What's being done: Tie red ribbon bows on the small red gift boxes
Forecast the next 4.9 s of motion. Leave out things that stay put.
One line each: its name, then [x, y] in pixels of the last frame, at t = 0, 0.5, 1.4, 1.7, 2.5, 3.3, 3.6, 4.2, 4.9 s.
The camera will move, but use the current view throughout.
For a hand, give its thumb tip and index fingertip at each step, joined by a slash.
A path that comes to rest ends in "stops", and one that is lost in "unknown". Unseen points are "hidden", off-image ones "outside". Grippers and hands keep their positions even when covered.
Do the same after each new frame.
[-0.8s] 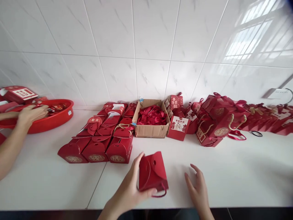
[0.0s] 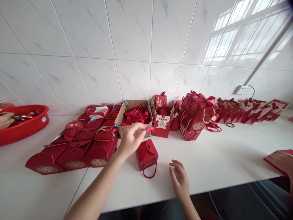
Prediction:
red gift box with red cord handle: [147, 155] [147, 155] [147, 155] [147, 155] [149, 155] [148, 143] [148, 143] [150, 145] [150, 146]
red satin ribbon: [149, 130] [142, 208] outside outside outside [177, 204] [180, 207] [182, 216] [182, 219]
left hand: [144, 129]/[145, 129] outside outside outside [143, 185]/[136, 166] [137, 148]/[133, 141] [135, 146]/[134, 141] [145, 159]/[139, 147] [146, 161]/[141, 147]
right hand: [171, 167]/[169, 166] outside outside outside [264, 188]/[267, 207] [178, 164]/[179, 169] [180, 163]/[182, 172] [179, 168]/[183, 178] [178, 170]/[183, 180]

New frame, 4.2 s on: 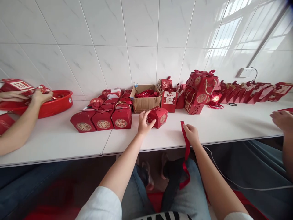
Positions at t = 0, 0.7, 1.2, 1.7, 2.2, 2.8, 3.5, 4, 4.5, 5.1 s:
red gift box with red cord handle: [157, 117] [158, 117] [158, 118] [156, 116] [150, 120] [152, 122] stops
red satin ribbon: [186, 156] [186, 157] [184, 152] [183, 139] [164, 124] [162, 120] [160, 119] [160, 120] [159, 119] [158, 117]
left hand: [155, 120]/[150, 112] [156, 122]/[151, 112] [157, 118]/[153, 111] [157, 115]/[151, 102] [145, 112]/[143, 104] [147, 114]/[151, 110] [146, 114]/[151, 111] [148, 113]/[150, 113] [145, 112]/[148, 110] [146, 112]/[145, 107]
right hand: [183, 125]/[186, 132] [182, 127]/[186, 133] [182, 123]/[186, 132] [182, 104]/[180, 109] [159, 104]/[163, 109] [157, 109]/[162, 114] [153, 108]/[159, 115] [152, 110]/[158, 116] [155, 107]/[153, 106] [157, 107]/[156, 110]

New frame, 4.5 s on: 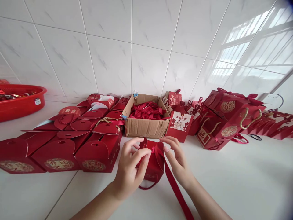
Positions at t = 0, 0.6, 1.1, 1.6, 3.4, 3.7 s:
red gift box with red cord handle: [152, 163] [152, 163] [156, 166] [162, 177] [164, 174] [165, 176]
red satin ribbon: [172, 180] [170, 180] [177, 168] [182, 195] [182, 186] [182, 169]
left hand: [145, 154]/[151, 153] [147, 154]/[147, 145] [145, 148]/[145, 147] [151, 155]/[154, 152] [152, 153]/[149, 172] [155, 155]/[159, 148]
right hand: [165, 148]/[159, 142] [170, 150]/[166, 156] [206, 133]/[197, 134] [165, 151]/[166, 159] unknown

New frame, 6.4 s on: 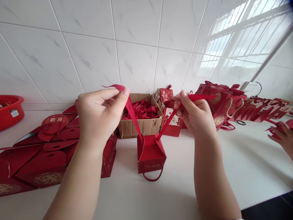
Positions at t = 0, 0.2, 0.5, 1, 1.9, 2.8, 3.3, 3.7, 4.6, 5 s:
red gift box with red cord handle: [152, 155] [154, 152] [146, 152] [148, 153] [149, 164] stops
red satin ribbon: [136, 125] [137, 123] [133, 119] [137, 120] [137, 121] [137, 121] [137, 121] [138, 122] [154, 110] [157, 108]
right hand: [181, 92]/[175, 101] [170, 104]/[172, 97] [174, 97]/[174, 99] [170, 101]/[172, 97] [182, 96]/[184, 91] [185, 96]/[189, 86] [182, 97]/[186, 85] [182, 98]/[186, 86] [156, 109]/[153, 104] [160, 108]/[157, 107]

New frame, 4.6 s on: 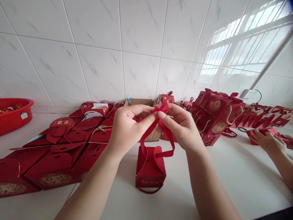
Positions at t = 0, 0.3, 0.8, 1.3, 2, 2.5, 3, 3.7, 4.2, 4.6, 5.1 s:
red gift box with red cord handle: [151, 168] [151, 168] [151, 168] [151, 168] [151, 168] [151, 168] [151, 168] [151, 168] [153, 170] [154, 170] [160, 176]
red satin ribbon: [158, 116] [160, 114] [155, 122] [153, 120] [156, 124] [152, 154] [152, 156] [152, 156] [157, 156] [158, 159] [168, 165]
left hand: [159, 113]/[160, 111] [160, 115]/[160, 113] [153, 120]/[152, 130] [152, 113]/[147, 126] [131, 125]/[137, 121] [88, 151]/[89, 148] [86, 165]/[89, 160] [146, 154]/[142, 149] [149, 155]/[134, 161] [147, 155]/[131, 161] [156, 162]/[144, 170]
right hand: [160, 115]/[157, 110] [163, 114]/[161, 113] [163, 127]/[156, 128] [160, 125]/[154, 126] [177, 124]/[174, 126] [201, 155]/[199, 158] [204, 154]/[201, 153] [158, 159]/[170, 163] [165, 152]/[171, 160] [168, 156]/[176, 163] [178, 163]/[179, 169]

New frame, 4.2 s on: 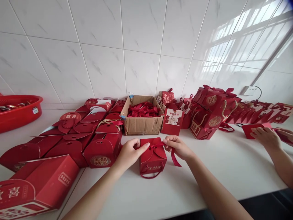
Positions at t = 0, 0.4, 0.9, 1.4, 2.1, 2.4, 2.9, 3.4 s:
red gift box with red cord handle: [152, 156] [153, 156] [158, 161] [163, 165] [162, 161] [163, 160] stops
red satin ribbon: [156, 145] [156, 147] [165, 151] [165, 149] [163, 147] [164, 146] [163, 146] [164, 143]
left hand: [149, 144]/[135, 149] [147, 144]/[132, 149] [155, 148]/[144, 156] [159, 151]/[151, 160] [153, 148]/[145, 154] [152, 144]/[143, 158] [150, 139]/[145, 146] [166, 133]/[159, 146]
right hand: [163, 141]/[169, 148] [166, 145]/[172, 151] [174, 149]/[175, 155] [170, 146]/[169, 146] [167, 141]/[165, 135] [168, 139]/[166, 131] [166, 141]/[165, 129] [160, 155]/[155, 144]

